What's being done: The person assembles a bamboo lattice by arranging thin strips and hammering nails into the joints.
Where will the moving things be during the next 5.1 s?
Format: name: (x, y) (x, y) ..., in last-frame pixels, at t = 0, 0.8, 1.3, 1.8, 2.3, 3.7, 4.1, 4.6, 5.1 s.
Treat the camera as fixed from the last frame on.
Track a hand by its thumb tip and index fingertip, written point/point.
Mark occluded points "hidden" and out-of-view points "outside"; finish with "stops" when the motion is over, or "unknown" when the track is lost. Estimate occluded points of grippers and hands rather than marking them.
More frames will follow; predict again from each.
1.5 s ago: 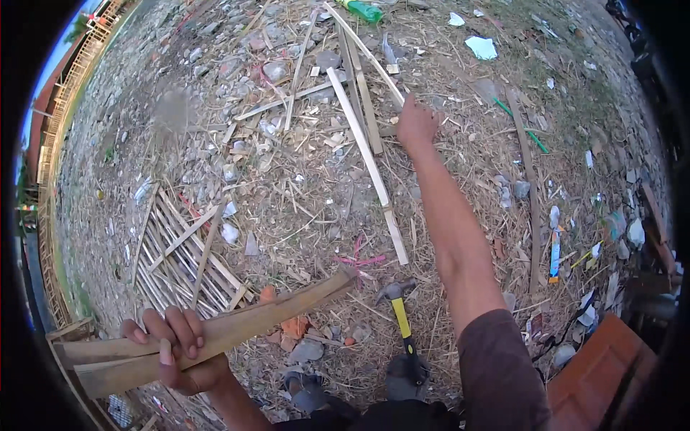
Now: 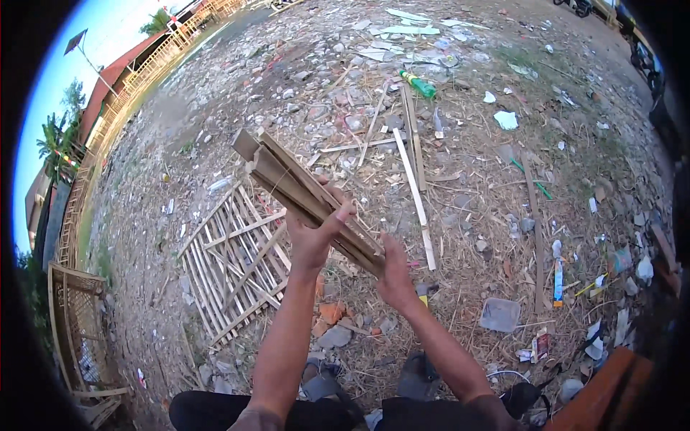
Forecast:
bundle of bamboo strips: (313, 203) (333, 184) (317, 195) (326, 184) (328, 184) (332, 183) (345, 178) (314, 195) (325, 190)
long pale bamboo strip: (416, 196) (418, 200) (418, 202) (419, 120) (338, 151) hidden hidden hidden hidden
left hand: (343, 206)/(324, 180) (376, 188)/(357, 173) (352, 195)/(331, 175) (358, 187)/(342, 169) (369, 194)/(354, 167) (374, 195)/(356, 180) (388, 200)/(367, 181) (363, 208)/(337, 180) (376, 220)/(355, 188)
right hand: (389, 268)/(383, 233) (424, 242)/(434, 229) (419, 244)/(428, 235) (424, 230)/(427, 223) (392, 250)/(393, 234) (384, 257)/(388, 232) (366, 264)/(373, 218) (373, 271)/(379, 218) (370, 266)/(379, 224)

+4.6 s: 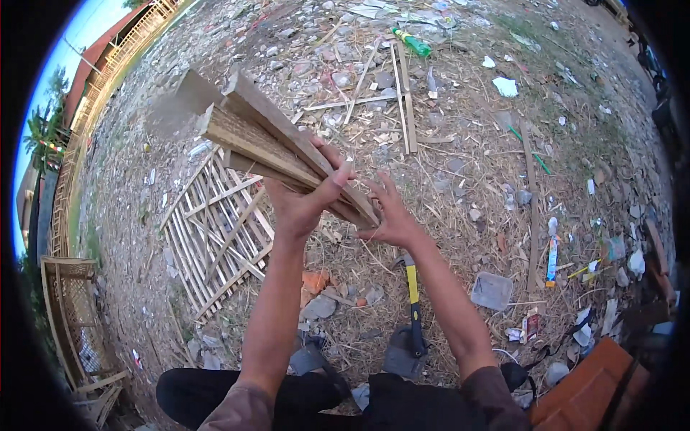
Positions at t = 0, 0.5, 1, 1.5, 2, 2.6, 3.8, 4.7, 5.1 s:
bundle of bamboo strips: (291, 156) (304, 150) (339, 146) (342, 148) (325, 139) (307, 138) (301, 145) (316, 146) (297, 159)
left hand: (344, 171)/(314, 138) (359, 186)/(335, 148) (382, 185)/(358, 144) (381, 171)/(359, 144) (366, 161)/(344, 132) (361, 165)/(330, 133) (365, 171)/(323, 123) (357, 173)/(339, 152) (342, 182)/(317, 136)
right hand: (357, 239)/(365, 181) (354, 233)/(365, 187) (360, 231)/(363, 198) (359, 231)/(360, 211) (354, 227)/(356, 193) (372, 224)/(373, 201) (377, 225)/(377, 217) (376, 239)/(375, 226) (387, 215)/(384, 203)

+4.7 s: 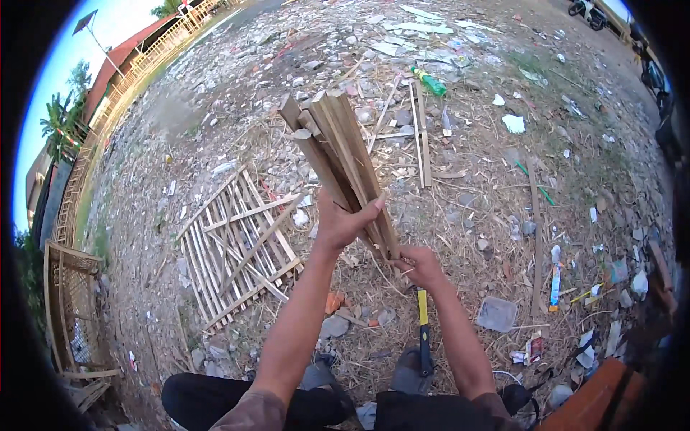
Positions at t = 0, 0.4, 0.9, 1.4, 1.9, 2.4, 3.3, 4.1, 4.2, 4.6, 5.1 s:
bundle of bamboo strips: (345, 175) (332, 184) (320, 192) (340, 176) (345, 167) (316, 178) (359, 170) (358, 164) (360, 166) (381, 167) (384, 173)
pair of bamboo strips: (420, 134) (420, 134) (420, 134) (422, 123) (424, 120) (421, 119) hidden hidden hidden hidden hidden
left hand: (383, 200)/(367, 180) (370, 207)/(351, 165) (360, 202)/(339, 177) (347, 209)/(315, 193) (335, 209)/(309, 189) (348, 185)/(332, 165) (397, 191)/(389, 164) (401, 189)/(386, 174) (405, 194)/(388, 179) (417, 203)/(390, 166) (419, 208)/(392, 168)
right hand: (392, 264)/(391, 251) (403, 241)/(401, 231) (405, 240)/(405, 224) (415, 172)/(435, 158) (430, 165)/(437, 156) (426, 211)/(434, 202) (398, 232)/(397, 214) (389, 261)/(387, 220) (397, 261)/(396, 220) (436, 139)/(427, 108) (401, 132)/(398, 95)

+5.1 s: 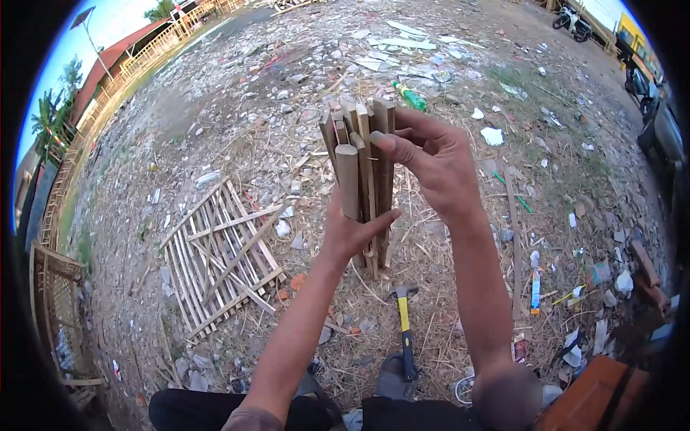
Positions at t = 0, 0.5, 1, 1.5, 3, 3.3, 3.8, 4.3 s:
bundle of bamboo strips: (362, 183) (367, 187) (345, 182) (316, 119) (398, 186) stops
bamboo strip with pale inner face: hidden hidden (409, 198) (516, 240) (399, 224) (269, 210) (230, 289) (249, 258)
brown bamboo strip: hidden hidden (422, 194) (513, 226) (386, 212) (278, 206) (314, 278) (352, 281)
left hand: (395, 216)/(370, 178) (402, 225)/(369, 178) (373, 215)/(359, 178) (334, 75)/(322, 78) (334, 278)/(337, 235) (272, 292)/(263, 265) (222, 275)/(228, 275) (243, 246)/(246, 248)
right hand: (377, 142)/(375, 110) (375, 152)/(370, 105) (421, 151)/(417, 109) (668, 240)/(659, 208) (543, 246)/(531, 233) (262, 110)/(254, 108) (333, 170)/(323, 183) (391, 179)/(379, 192)

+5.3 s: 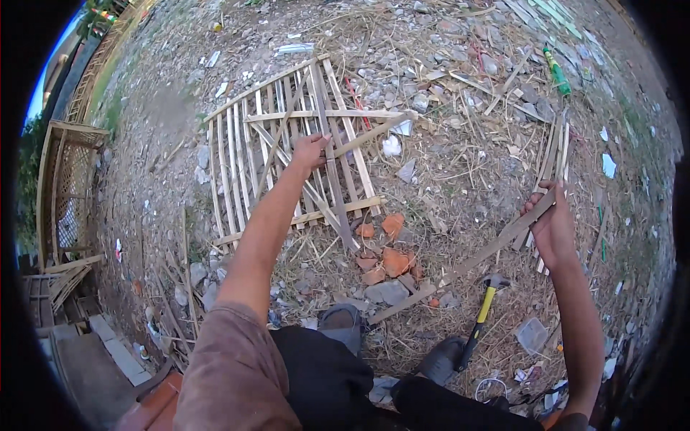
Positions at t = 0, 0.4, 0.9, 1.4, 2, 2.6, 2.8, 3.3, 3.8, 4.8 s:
bamboo strip with pale inner face: (329, 154) (329, 154) (327, 153) (329, 154) (328, 152) (325, 157) (336, 147) (388, 160) stops
brown bamboo strip: (472, 262) (470, 262) (471, 263) (470, 262) (470, 262) (468, 253) (471, 255) (490, 236) (352, 179) (326, 153)
left hand: (328, 136)/(330, 140) (328, 136)/(329, 140) (325, 135)/(327, 138) (326, 135)/(328, 134) (325, 135)/(328, 138) (328, 139)/(333, 142) (334, 135)/(342, 132) (455, 265)/(455, 233) (358, 180)/(361, 173) (331, 145)/(317, 142)
right hand: (560, 183)/(542, 184) (554, 180)/(539, 183) (555, 183)/(541, 186) (556, 185)/(542, 187) (556, 184)/(541, 187) (528, 196)/(519, 185) (523, 203)/(517, 189) (541, 187)/(534, 174) (521, 247)/(518, 225) (513, 275)/(512, 262)

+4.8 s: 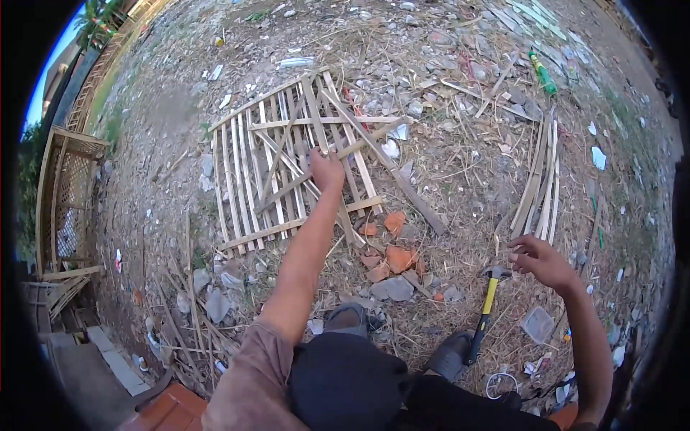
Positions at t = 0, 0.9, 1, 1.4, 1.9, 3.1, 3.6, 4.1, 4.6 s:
brown bamboo strip: (327, 159) (329, 157) (328, 157) (330, 160) (434, 153) hidden hidden hidden hidden
black smartphone: hidden hidden hidden hidden hidden (463, 424) (475, 412) (476, 401) (479, 396)
left hand: (332, 151)/(318, 149) (336, 152)/(324, 148) (334, 151)/(321, 147) (334, 153)/(322, 148) (445, 135)/(434, 122) (340, 163)/(350, 157) (362, 191)/(375, 186) (376, 205)/(388, 199) (394, 221)/(407, 216)
right hand: (513, 259)/(511, 248) (511, 261)/(508, 253) (510, 260)/(507, 252) (511, 263)/(509, 254) (487, 333)/(490, 320) (460, 415)/(451, 425) (457, 411)/(478, 423) (455, 407)/(482, 413) (459, 403)/(484, 408)

